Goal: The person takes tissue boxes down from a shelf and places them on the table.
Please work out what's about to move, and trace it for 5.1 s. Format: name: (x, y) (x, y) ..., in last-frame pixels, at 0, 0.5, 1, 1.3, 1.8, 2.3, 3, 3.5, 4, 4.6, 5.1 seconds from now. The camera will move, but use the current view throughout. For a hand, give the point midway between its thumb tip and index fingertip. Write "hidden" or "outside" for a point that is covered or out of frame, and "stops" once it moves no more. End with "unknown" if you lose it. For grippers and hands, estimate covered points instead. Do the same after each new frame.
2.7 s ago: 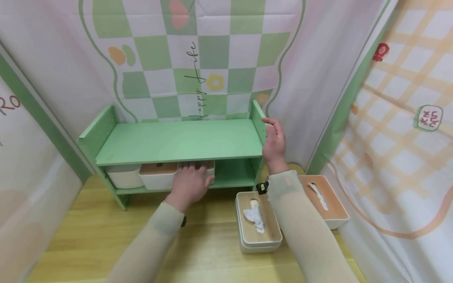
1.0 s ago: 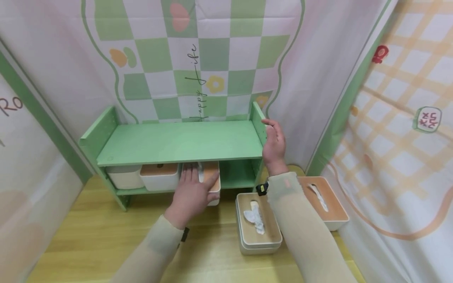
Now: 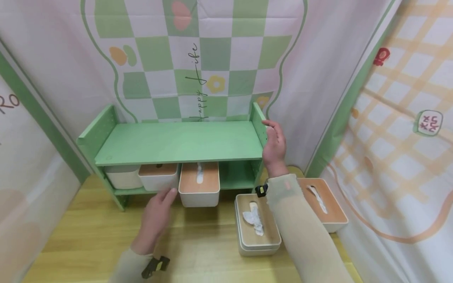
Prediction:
wood-lidded tissue box with white tissue: (200, 182) (200, 182) (199, 183) (199, 183) (200, 185) (200, 192) (196, 207) (194, 221) (191, 227) (184, 230) (180, 232)
left hand: (183, 187) (193, 188) (193, 188) (195, 183) (196, 186) (196, 198) (191, 217) (187, 230) (183, 236) (179, 239) (174, 240)

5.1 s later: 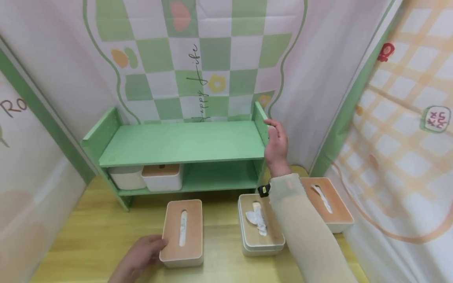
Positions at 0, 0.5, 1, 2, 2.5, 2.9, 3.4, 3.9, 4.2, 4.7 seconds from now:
wood-lidded tissue box with white tissue: (183, 232) (184, 231) (199, 228) (218, 223) (222, 223) stops
left hand: (177, 240) (178, 235) (192, 231) (213, 227) (217, 227) (219, 227) (219, 227) (217, 226) (207, 217) (184, 199)

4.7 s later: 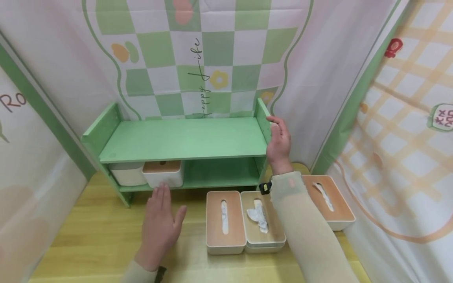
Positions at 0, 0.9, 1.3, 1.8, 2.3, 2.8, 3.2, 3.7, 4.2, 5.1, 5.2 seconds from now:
wood-lidded tissue box with gold packet inside: (163, 173) (163, 173) (164, 172) (164, 174) (165, 175) (165, 178) (166, 179) (166, 180) stops
left hand: (185, 196) (186, 173) (187, 172) (190, 175) (193, 174) (196, 175) (196, 177) (196, 179) (163, 175) (157, 185) (156, 185)

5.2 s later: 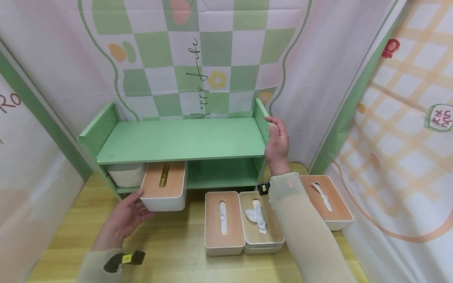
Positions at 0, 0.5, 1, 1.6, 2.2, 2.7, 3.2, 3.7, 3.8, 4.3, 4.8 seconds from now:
wood-lidded tissue box with gold packet inside: (164, 183) (164, 183) (166, 185) (167, 192) (164, 205) (165, 218) (162, 227) stops
left hand: (154, 186) (157, 179) (160, 184) (160, 192) (155, 207) (154, 221) (151, 229) (151, 231) stops

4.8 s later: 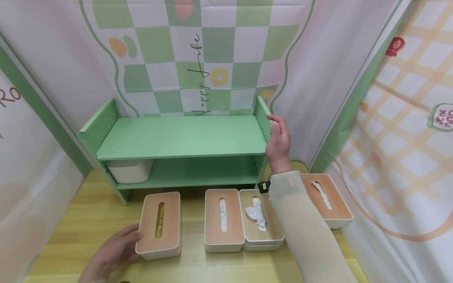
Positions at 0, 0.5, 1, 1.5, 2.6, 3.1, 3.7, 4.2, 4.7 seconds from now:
wood-lidded tissue box with gold packet inside: (159, 224) (163, 223) (173, 220) (180, 219) (185, 219) stops
left hand: (151, 230) (154, 228) (164, 224) (172, 223) (178, 222) (179, 223) (165, 197) (150, 175) (153, 167)

